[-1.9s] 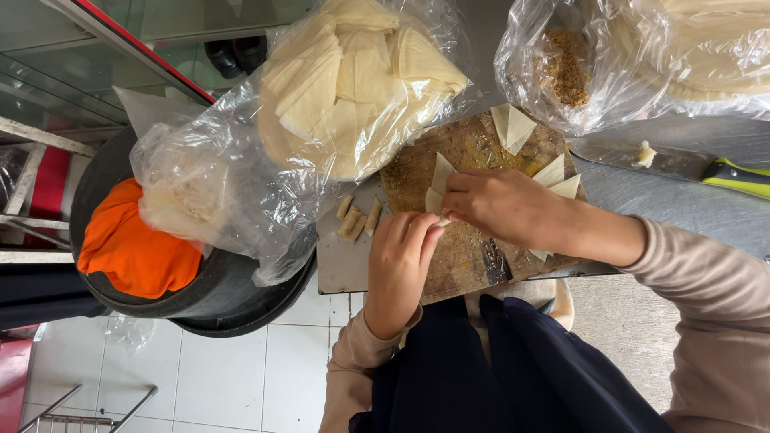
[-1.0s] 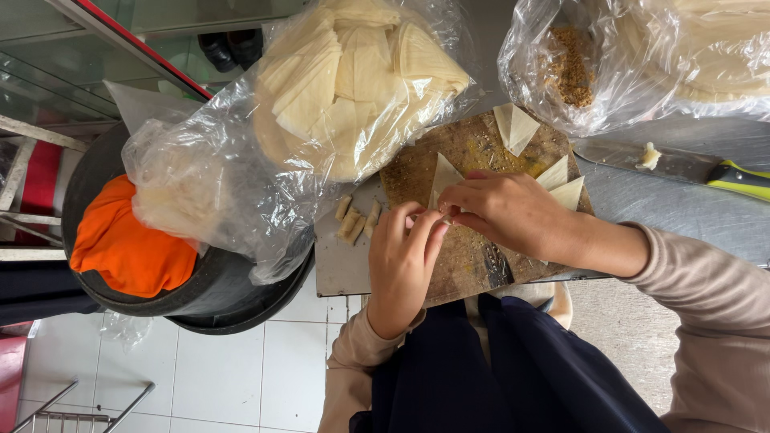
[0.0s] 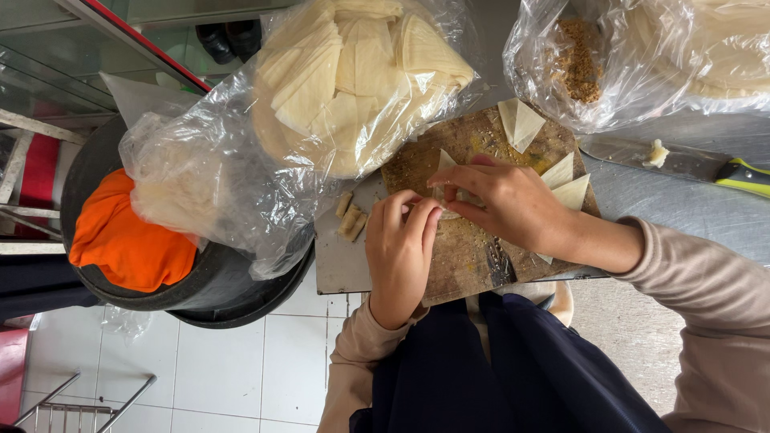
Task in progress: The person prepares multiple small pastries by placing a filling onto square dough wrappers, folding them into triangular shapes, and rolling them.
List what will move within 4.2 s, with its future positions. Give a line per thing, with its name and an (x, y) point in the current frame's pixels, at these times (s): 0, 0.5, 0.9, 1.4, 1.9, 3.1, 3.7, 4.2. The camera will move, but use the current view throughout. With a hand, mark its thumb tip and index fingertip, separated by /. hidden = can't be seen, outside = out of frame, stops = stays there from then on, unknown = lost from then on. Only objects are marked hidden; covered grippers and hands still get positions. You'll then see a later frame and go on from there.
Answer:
triangular dough wrapper: (438, 204) (437, 194) (439, 192) (438, 187) (354, 210) hidden hidden hidden
triangular dough wrapper: (446, 174) (446, 174) (446, 174) (446, 174) (446, 174) (446, 174) (471, 199) (466, 196)
left hand: (441, 210)/(432, 204) (436, 206)/(429, 195) (439, 207)/(432, 194) (429, 196)/(424, 185) (350, 221)/(339, 210) (449, 226)/(442, 205) (444, 222)/(442, 211) (437, 210)/(435, 199)
right hand: (447, 206)/(436, 178) (442, 200)/(433, 174) (440, 187)/(431, 161) (465, 152)/(454, 146) (473, 151)/(461, 137) (567, 68)/(585, 68) (604, 39)/(582, 46) (585, 39)/(583, 46)

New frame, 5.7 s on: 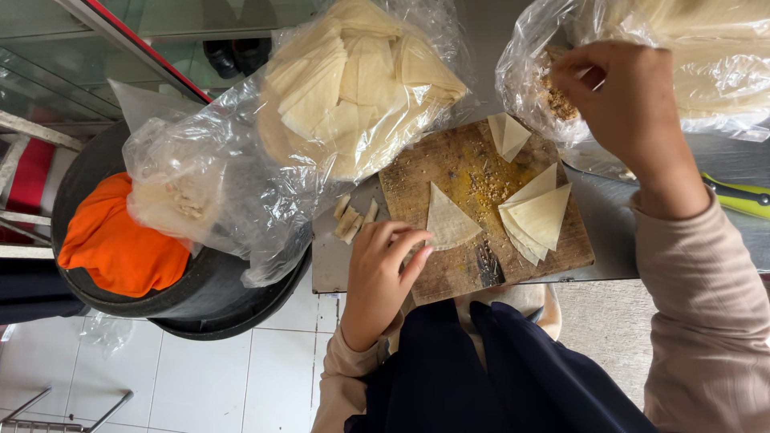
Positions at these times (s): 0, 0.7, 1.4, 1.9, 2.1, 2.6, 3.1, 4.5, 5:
left hand: (434, 250)/(427, 237) (434, 254)/(425, 238) (443, 247)/(435, 230) (472, 235)/(465, 203) (467, 233)/(459, 210) (440, 254)/(429, 241) (435, 247)/(425, 241) (425, 249)/(414, 238) (421, 237)/(417, 223)
right hand: (564, 73)/(562, 64) (446, 223)/(444, 214) (495, 162)/(483, 162) (606, 56)/(614, 56) (584, 57)/(609, 68) (581, 88)/(600, 100) (544, 137)/(552, 141) (458, 246)/(453, 228) (454, 251)/(448, 233)

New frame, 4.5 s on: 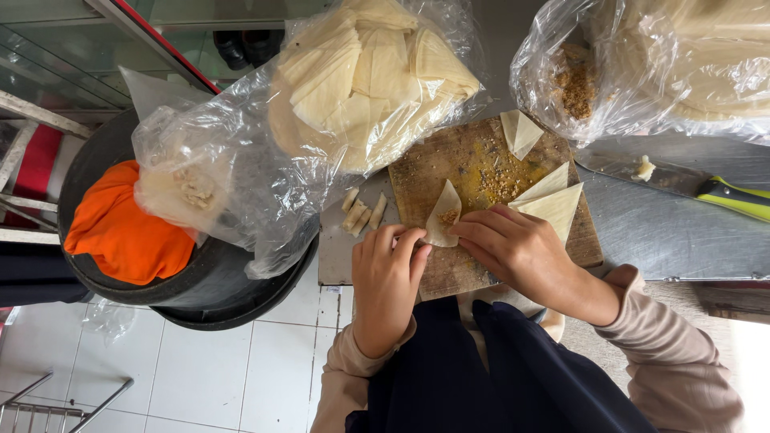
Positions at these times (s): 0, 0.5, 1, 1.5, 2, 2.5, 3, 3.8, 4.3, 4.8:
left hand: (431, 248)/(420, 236) (427, 235)/(424, 221) (438, 244)/(438, 233) (452, 234)/(447, 230) (449, 222)/(446, 212) (456, 239)/(451, 217) (450, 227)/(447, 212) (454, 231)/(447, 221) (454, 224)/(445, 214) (450, 217)/(445, 208)
right hand: (464, 245)/(460, 227) (460, 250)/(454, 232) (462, 249)/(458, 235) (471, 236)/(471, 224) (462, 219)/(469, 213) (467, 225)/(466, 210) (460, 230)/(467, 218) (463, 230)/(461, 218) (460, 221)/(461, 211) (460, 215)/(459, 205)

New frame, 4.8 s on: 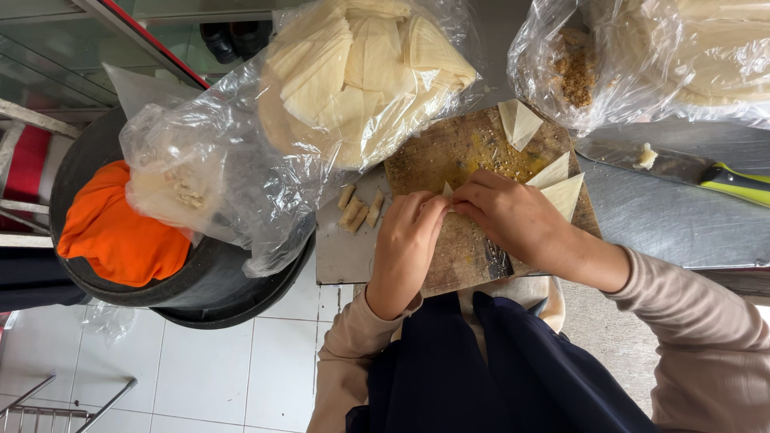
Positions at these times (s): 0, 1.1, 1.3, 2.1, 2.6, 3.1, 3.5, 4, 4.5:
triangular dough wrapper: (448, 198) (447, 198) (445, 196) (439, 190) (440, 185) (435, 189) (415, 201) (360, 217) (364, 215)
left hand: (446, 211)/(442, 201) (445, 207)/(437, 198) (444, 207)/(437, 193) (444, 204)/(439, 190) (442, 201)/(436, 182) (443, 201)/(435, 174) (418, 210)/(405, 195) (371, 224)/(359, 211) (375, 230)/(373, 221)
right hand: (457, 209)/(456, 198) (454, 202)/(452, 192) (452, 204)/(453, 190) (453, 194)/(456, 184) (451, 182)/(455, 174) (450, 192)/(448, 177) (486, 143)/(490, 147) (597, 78)/(589, 78) (610, 92)/(615, 79)

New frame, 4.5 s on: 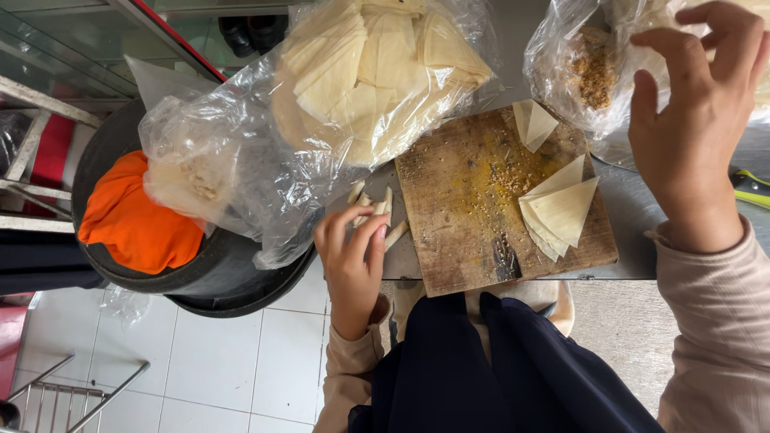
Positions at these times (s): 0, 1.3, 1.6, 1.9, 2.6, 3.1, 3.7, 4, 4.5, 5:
triangular dough wrapper: (534, 124) (486, 198) (475, 205) (474, 201) (479, 213) (465, 212) (458, 220) stops
left hand: (385, 228)/(384, 219) (398, 235)/(391, 220) (440, 232)/(436, 212) (462, 241)/(462, 222) (468, 232)/(467, 226) (447, 225)/(447, 221) (445, 242)/(451, 233) stops
right hand: (631, 92)/(638, 79) (506, 182)/(501, 179) (467, 177)/(460, 165) (533, 171)/(526, 156) (712, 83)/(707, 83) (696, 134)/(683, 140) (672, 147)/(680, 140) (686, 141)/(680, 134) (660, 148)/(678, 137) (604, 177)/(576, 173)

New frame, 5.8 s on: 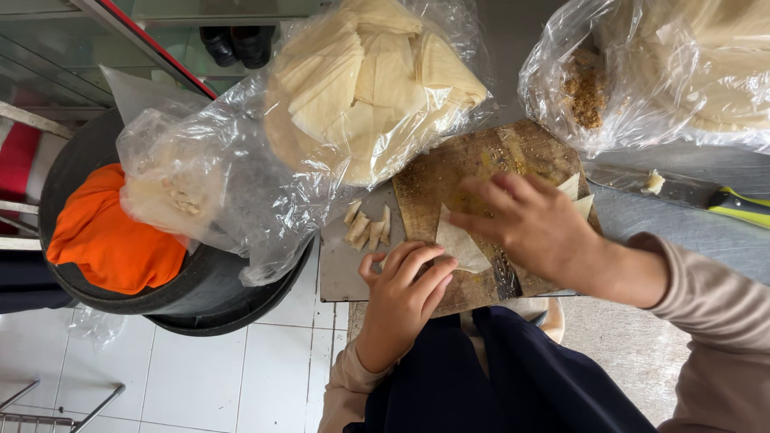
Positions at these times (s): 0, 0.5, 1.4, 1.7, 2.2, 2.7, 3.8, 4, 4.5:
left hand: (450, 276)/(454, 262) (454, 278)/(427, 255) (432, 259)/(427, 244) (455, 270)/(424, 230) (450, 262)/(440, 235) (452, 268)/(440, 238) (443, 260)/(439, 251) (442, 259)/(435, 246) (441, 263)/(438, 252)
right hand: (501, 212)/(447, 208) (610, 84)/(606, 86) (592, 84)/(593, 83) (603, 98)/(603, 87) (537, 196)/(522, 191) (461, 250)/(450, 237) (468, 242)/(467, 235) (477, 236)/(460, 230) (595, 80)/(585, 79)

